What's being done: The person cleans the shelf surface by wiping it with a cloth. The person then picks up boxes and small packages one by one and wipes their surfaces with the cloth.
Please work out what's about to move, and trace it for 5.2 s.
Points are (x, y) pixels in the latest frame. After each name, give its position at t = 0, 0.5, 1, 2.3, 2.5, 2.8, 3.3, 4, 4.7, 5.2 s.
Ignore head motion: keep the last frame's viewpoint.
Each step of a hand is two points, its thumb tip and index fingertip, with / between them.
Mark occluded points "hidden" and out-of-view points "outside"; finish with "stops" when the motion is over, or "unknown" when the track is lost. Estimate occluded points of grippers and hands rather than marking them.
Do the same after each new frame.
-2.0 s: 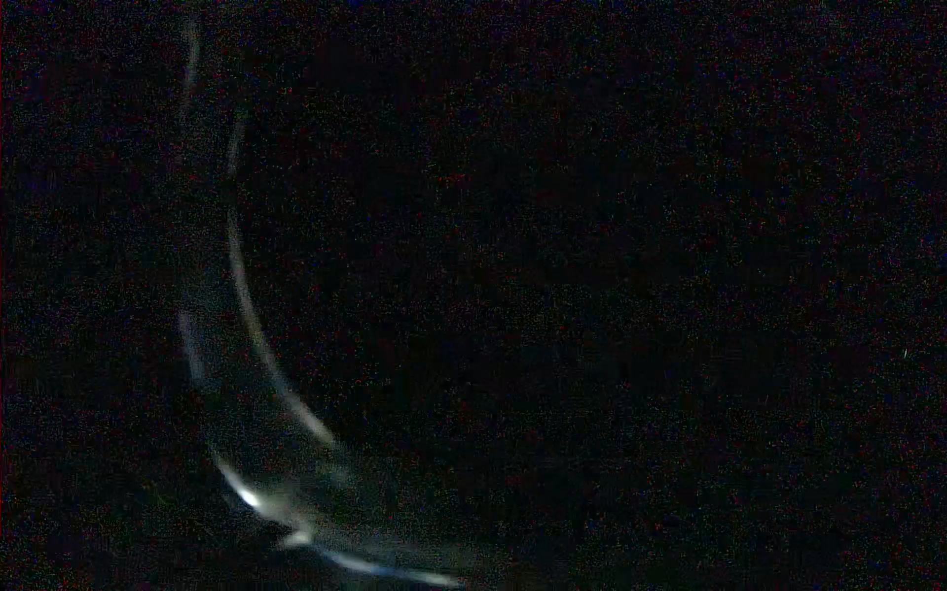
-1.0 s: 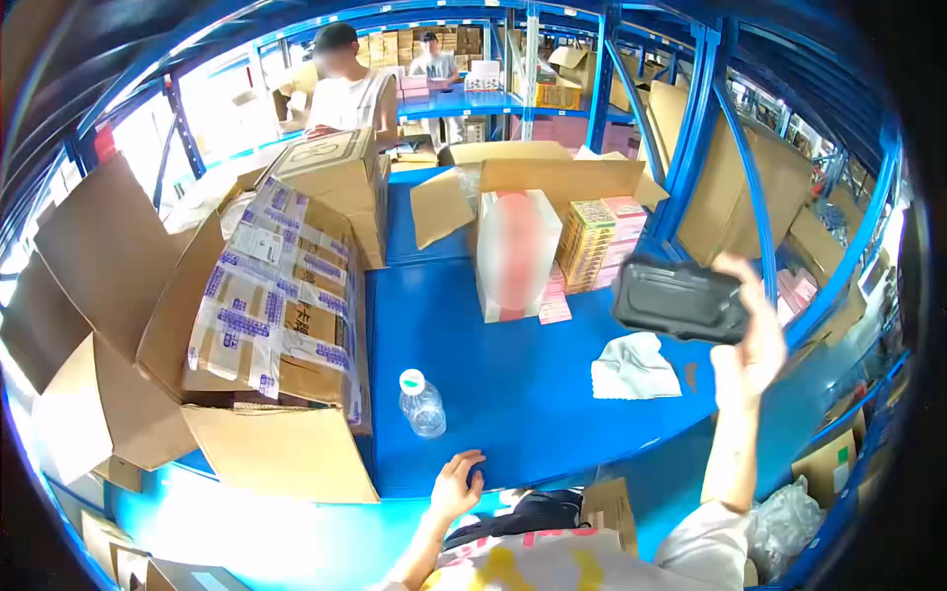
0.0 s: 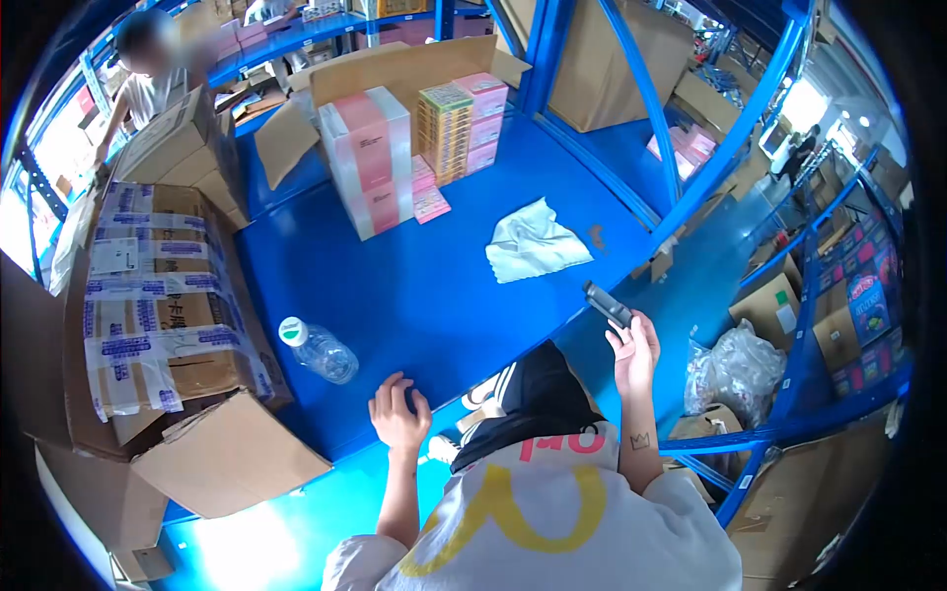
black plastic cover: (608, 306) (614, 268) (618, 154) stops
white cleaning cloth: (534, 245) (534, 245) (534, 245) (520, 232) (508, 218) (503, 292) (504, 208) (502, 242) (481, 284) (461, 282)
clear plastic water bottle: (320, 352) (320, 352) (320, 352) (320, 352) (320, 352) (320, 352) (320, 352) (320, 352) (320, 352) (291, 356)
left hand: (415, 395)/(411, 385) (424, 384)/(407, 368) (427, 369)/(408, 352) (423, 374)/(412, 359) (421, 376)/(410, 363) (415, 381)/(404, 368) (409, 381)/(402, 369) (405, 380)/(398, 367) (402, 381)/(394, 369) (375, 366)/(356, 351)
right hand: (638, 321)/(632, 312) (634, 276)/(633, 267) (619, 160)/(627, 155) (516, 245)/(505, 201) (488, 231)/(494, 196) (508, 296)/(483, 296) (490, 202)/(485, 184) (487, 230)/(473, 231) (462, 292)/(441, 279) (442, 280)/(425, 266)

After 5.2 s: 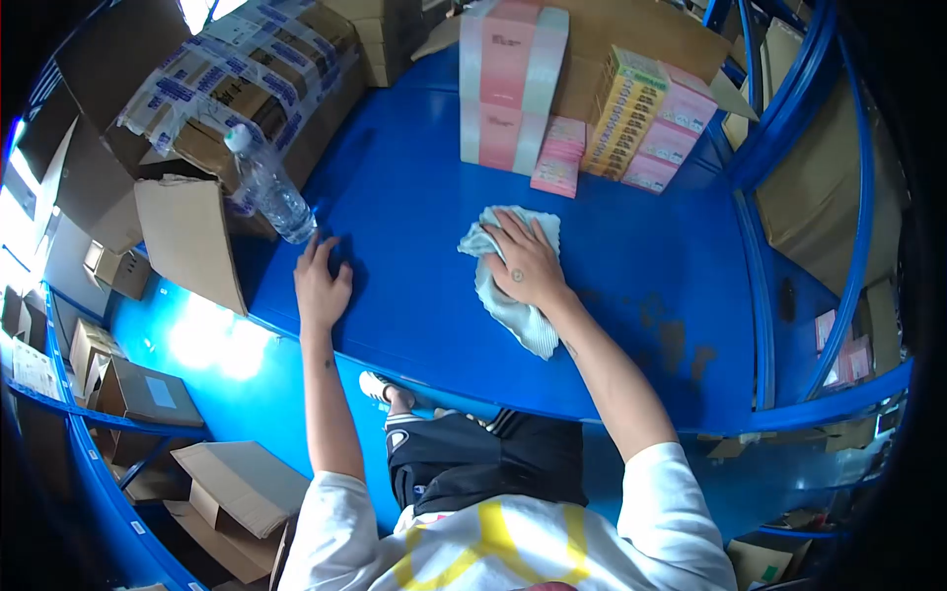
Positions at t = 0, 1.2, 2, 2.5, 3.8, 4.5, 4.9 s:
white cleaning cloth: (515, 275) (493, 259) (645, 301) (665, 260) (716, 406) (677, 377) (666, 359)
left hand: (349, 270)/(346, 243) (329, 256)/(336, 246) (328, 259)/(337, 254) (332, 262)/(341, 253) (339, 273)/(347, 262) (353, 278)/(349, 262) (365, 288)/(366, 271)
right hand: (493, 253)/(490, 224) (464, 247)/(459, 219) (636, 274)/(644, 250) (668, 251)/(664, 228) (715, 391)/(725, 361) (659, 350)/(671, 316) (655, 314)/(682, 293)

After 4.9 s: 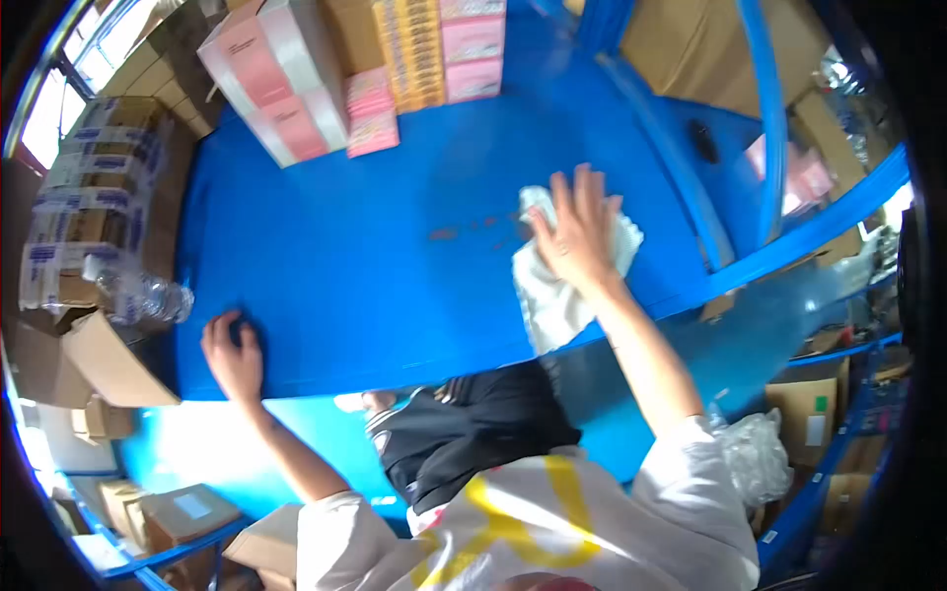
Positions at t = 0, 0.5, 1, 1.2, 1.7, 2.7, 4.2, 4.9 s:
white cleaning cloth: (570, 263) (513, 269) (361, 347) (372, 346) (433, 341) (476, 330) (475, 329) (480, 314)
right hand: (533, 221)/(555, 185) (474, 263)/(467, 228) (335, 373)/(314, 339) (344, 372)/(325, 337) (409, 369)/(392, 331) (451, 356)/(436, 320) (452, 356)/(436, 319) (451, 323)/(438, 283)

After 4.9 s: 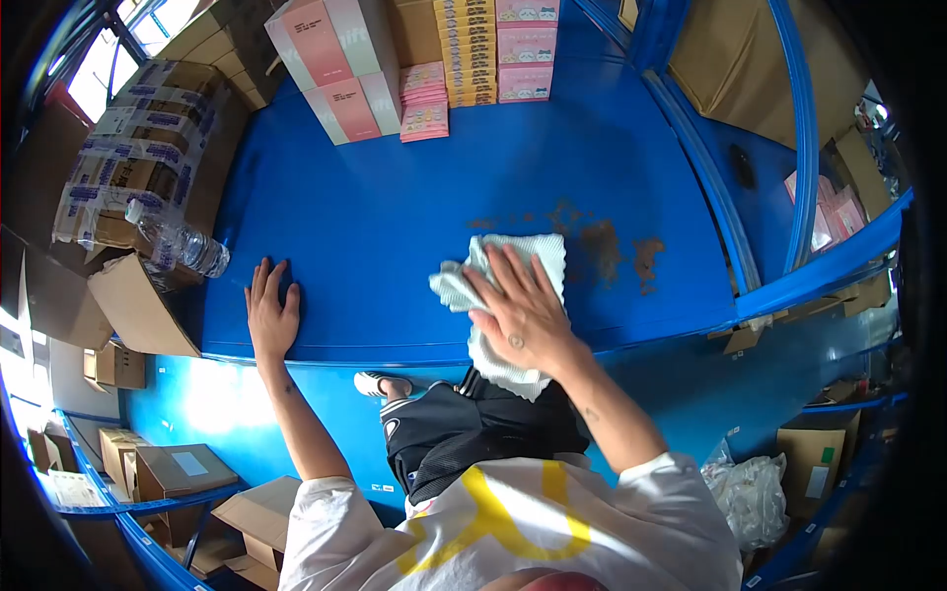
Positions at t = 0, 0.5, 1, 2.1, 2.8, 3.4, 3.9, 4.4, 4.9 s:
white cleaning cloth: (507, 303) (533, 180) (600, 127) (605, 90) (622, 95) (638, 120) (673, 216) (696, 281) (555, 268)
right hand: (479, 308)/(472, 267) (506, 160)/(511, 136) (581, 104)/(591, 97) (590, 72)/(591, 63) (597, 79)/(610, 70) (615, 102)/(626, 94) (651, 196)/(660, 178) (680, 264)/(687, 239) (518, 262)/(514, 240)

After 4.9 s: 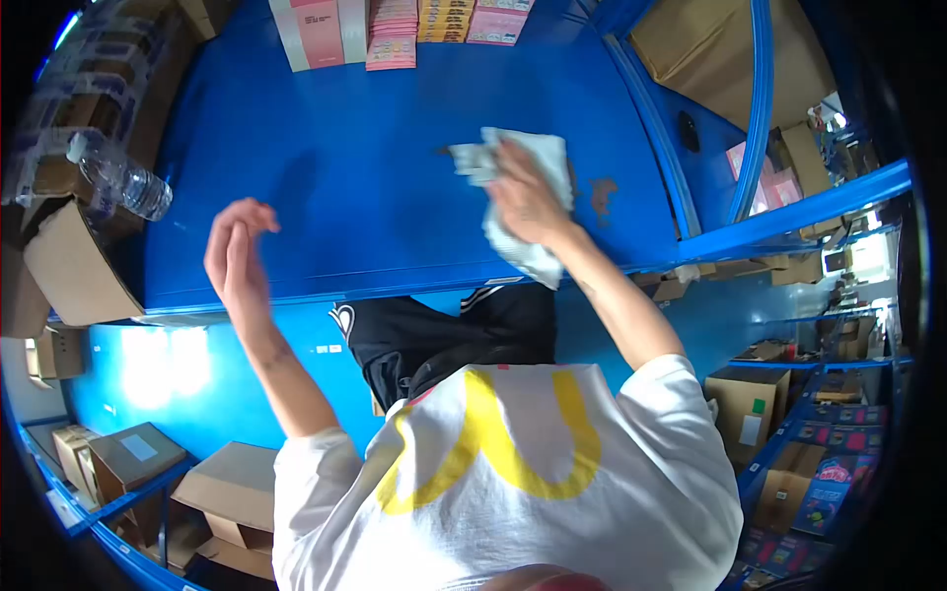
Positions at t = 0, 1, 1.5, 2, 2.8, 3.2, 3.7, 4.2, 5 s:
white cleaning cloth: (522, 197) (604, 222) (554, 158) (462, 170) (568, 117) (531, 79) (544, 108) (498, 150) (371, 139)
left hand: (236, 225)/(263, 207) (786, 403)/(812, 458) (658, 277)/(682, 243) (465, 219)/(477, 185) (573, 139)/(585, 117) (541, 103)/(543, 83) (547, 103)/(551, 80) (483, 187)/(469, 170) (397, 142)/(366, 114)
right hand: (487, 189)/(482, 169) (595, 222)/(602, 222) (541, 162)/(554, 134) (452, 155)/(415, 135) (627, 86)/(624, 78) (634, 89)/(629, 82) (633, 92)/(630, 85) (606, 90)/(612, 76) (608, 83)/(605, 71)

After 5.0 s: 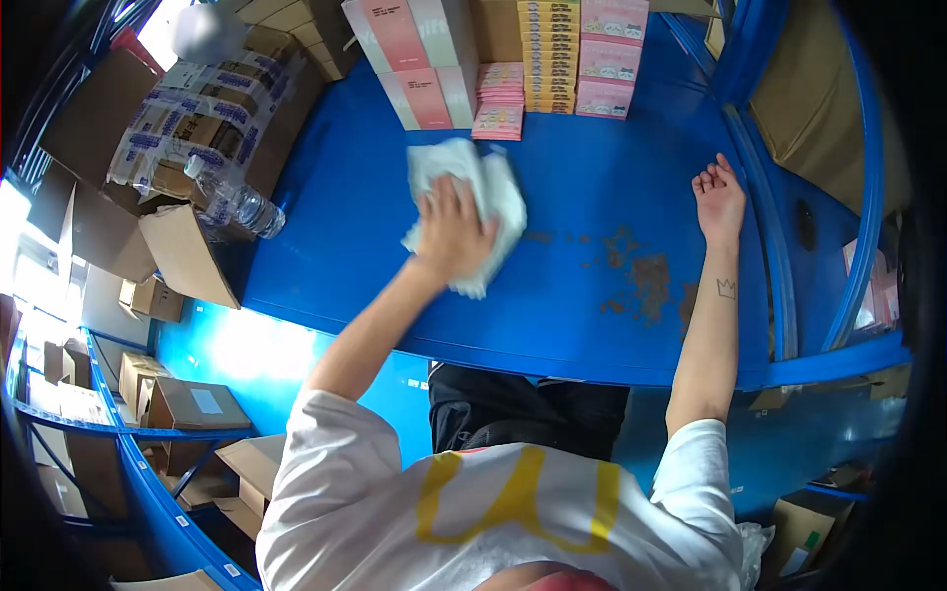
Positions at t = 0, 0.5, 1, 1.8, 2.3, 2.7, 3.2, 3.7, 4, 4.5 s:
white cleaning cloth: (465, 211) (320, 235) (474, 229) (585, 218) (591, 222) (605, 203) (599, 206) (606, 193) (613, 173) (707, 200)
pink and white gift box: (404, 33) (404, 33) (404, 33) (404, 33) (404, 33) (404, 33) (409, 17) (406, 130) (497, 219) (545, 216)
left hand: (489, 219)/(463, 185) (329, 234)/(308, 215) (483, 230)/(465, 191) (593, 210)/(597, 190) (566, 200)/(579, 183) (505, 119)/(461, 81) (442, 10)/outside (410, 175)/(292, 134) (488, 278)/(382, 220) (475, 323)/(412, 210)
right hand: (717, 168)/(715, 153) (700, 174)/(703, 155) (700, 177)/(704, 154) (615, 192)/(616, 175) (564, 227)/(576, 180) (588, 210)/(586, 175) (590, 206)/(594, 189) (600, 197)/(593, 173) (609, 176)/(601, 157) (706, 204)/(699, 181)

